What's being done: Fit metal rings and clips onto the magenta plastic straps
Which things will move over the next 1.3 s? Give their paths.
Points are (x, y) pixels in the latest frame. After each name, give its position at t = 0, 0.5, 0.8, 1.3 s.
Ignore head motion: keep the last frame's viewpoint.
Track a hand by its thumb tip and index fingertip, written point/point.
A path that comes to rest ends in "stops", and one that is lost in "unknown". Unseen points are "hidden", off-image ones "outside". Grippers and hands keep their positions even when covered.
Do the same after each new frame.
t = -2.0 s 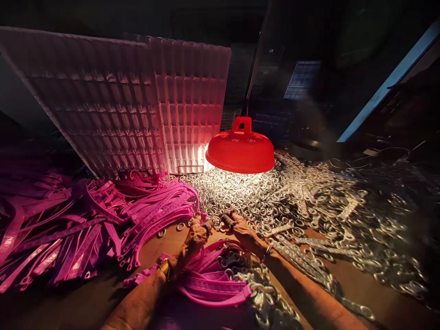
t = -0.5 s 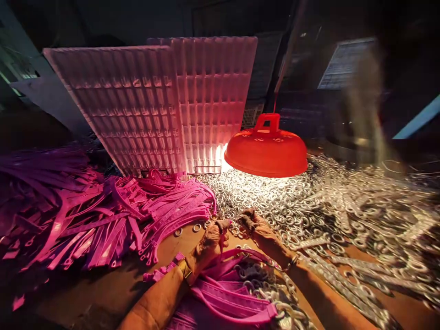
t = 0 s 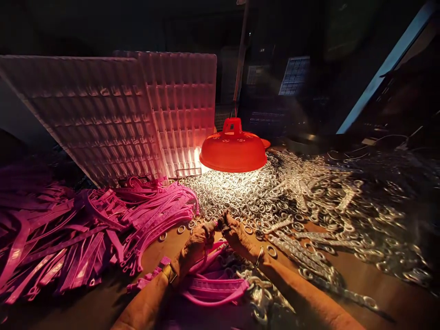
magenta plastic strap: (206, 252) (208, 254) (230, 247) hidden
left hand: (218, 224)/(212, 230) (223, 231)/(217, 236) (236, 252)/(228, 266) (254, 308)/(244, 324)
right hand: (219, 223)/(218, 225) (220, 218)/(222, 227) (232, 275)/(230, 262) unknown

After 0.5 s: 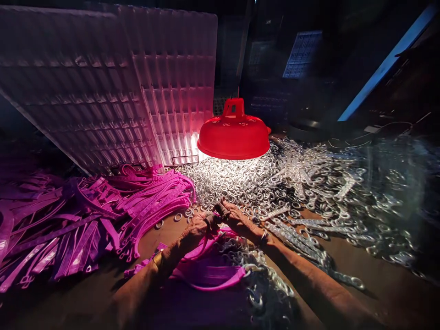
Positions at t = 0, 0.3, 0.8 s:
magenta plastic strap: (205, 242) (227, 236) hidden
left hand: (220, 220)/(214, 224) (233, 242)/(225, 256) (252, 299)/(240, 313)
right hand: (218, 207)/(219, 215) (228, 263)/(227, 251) unknown

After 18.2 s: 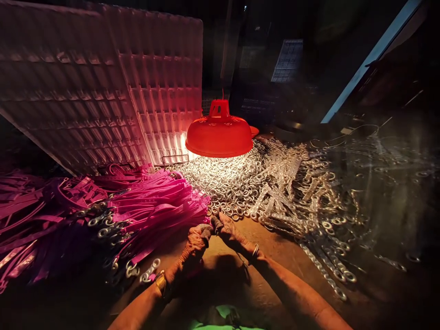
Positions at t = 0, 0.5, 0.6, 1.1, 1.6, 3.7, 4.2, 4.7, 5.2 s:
magenta strap with silver end: (205, 237) (170, 308) (165, 322) (139, 322) (137, 313) (220, 282) stops
magenta strap with silver end: hidden hidden hidden hidden hidden (207, 214) (195, 224) stops
left hand: (214, 230)/(210, 233) (214, 249)/(210, 259) (218, 264)/(208, 276) (225, 287)/(219, 309) (225, 276)/(219, 295) (199, 220)/(201, 220) (205, 234)/(203, 237) unknown
right hand: (214, 218)/(212, 225) (217, 268)/(211, 258) (221, 285)/(215, 272) (223, 314)/(227, 300) (221, 301)/(220, 289) (220, 209)/(217, 205) (216, 190)/(213, 190) (214, 170)/(209, 170) (218, 178)/(218, 180)

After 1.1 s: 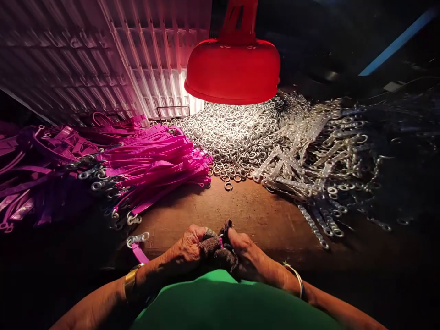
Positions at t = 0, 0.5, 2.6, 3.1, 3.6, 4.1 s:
magenta strap with silver end: (143, 258) (141, 252) (216, 230) stops
magenta strap with silver end: hidden hidden (208, 173) (195, 182) stops
left hand: (225, 240)/(216, 253) (225, 231)/(217, 244) (200, 179)/(202, 179) (205, 193)/(203, 195) unknown
right hand: (220, 257)/(224, 247) (218, 247)/(217, 238) (224, 168)/(221, 165) (219, 148)/(217, 148) (218, 127)/(213, 126) (223, 135)/(223, 137)

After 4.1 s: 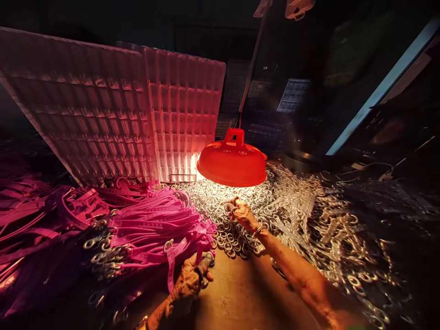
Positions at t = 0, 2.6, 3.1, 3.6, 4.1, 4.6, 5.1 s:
magenta strap with silver end: (198, 254) hidden (196, 260) (194, 268) (214, 307) outside outside
small metal ring: (230, 207) (225, 245) (222, 257) (220, 263) (221, 296) outside hidden
right hand: (227, 205)/(227, 206) (226, 248)/(226, 254) (222, 257)/(220, 260) (222, 265)/(223, 270) (222, 328)/(220, 321) outside outside

